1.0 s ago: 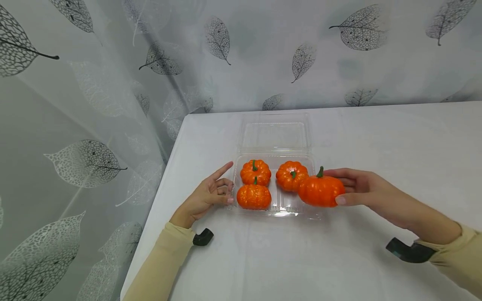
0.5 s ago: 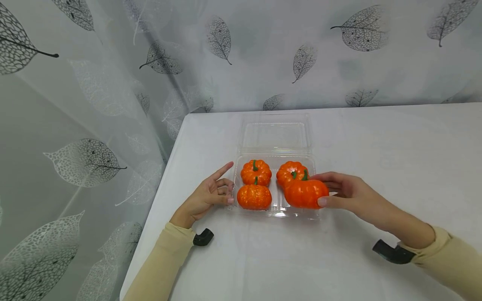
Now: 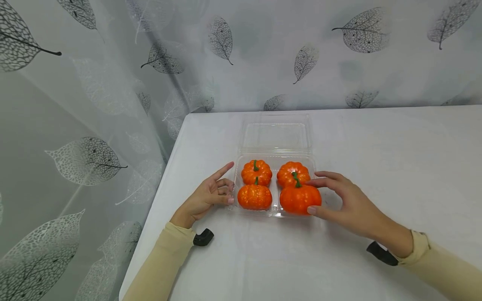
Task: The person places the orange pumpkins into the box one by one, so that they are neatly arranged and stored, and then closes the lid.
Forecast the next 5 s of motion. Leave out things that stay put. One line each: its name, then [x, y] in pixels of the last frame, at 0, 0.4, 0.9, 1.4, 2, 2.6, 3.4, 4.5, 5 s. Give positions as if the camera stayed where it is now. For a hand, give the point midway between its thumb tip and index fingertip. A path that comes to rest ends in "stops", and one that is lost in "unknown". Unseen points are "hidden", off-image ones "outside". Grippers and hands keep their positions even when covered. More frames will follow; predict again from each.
left hand: [235, 181] [236, 181] [236, 181] [236, 181] [236, 181] [235, 181] [236, 181] [215, 144] [192, 115]
right hand: [309, 197] [307, 199] [306, 200] [306, 202] [304, 204] [301, 201] [303, 200] [310, 176] [326, 127]

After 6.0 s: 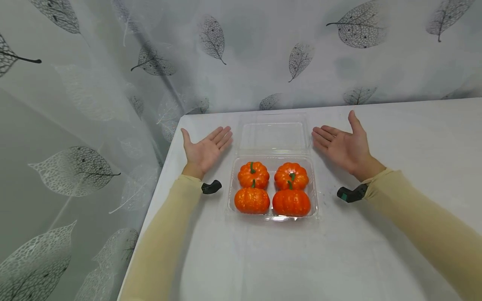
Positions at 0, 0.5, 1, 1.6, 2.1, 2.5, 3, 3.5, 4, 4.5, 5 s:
clear plastic clamshell box: [273, 170] [273, 170] [273, 168] [273, 162] [271, 172] [272, 182] stops
left hand: [205, 127] [210, 130] [212, 128] [201, 115] [207, 134] [219, 159] [223, 179] [226, 197] [230, 207] stops

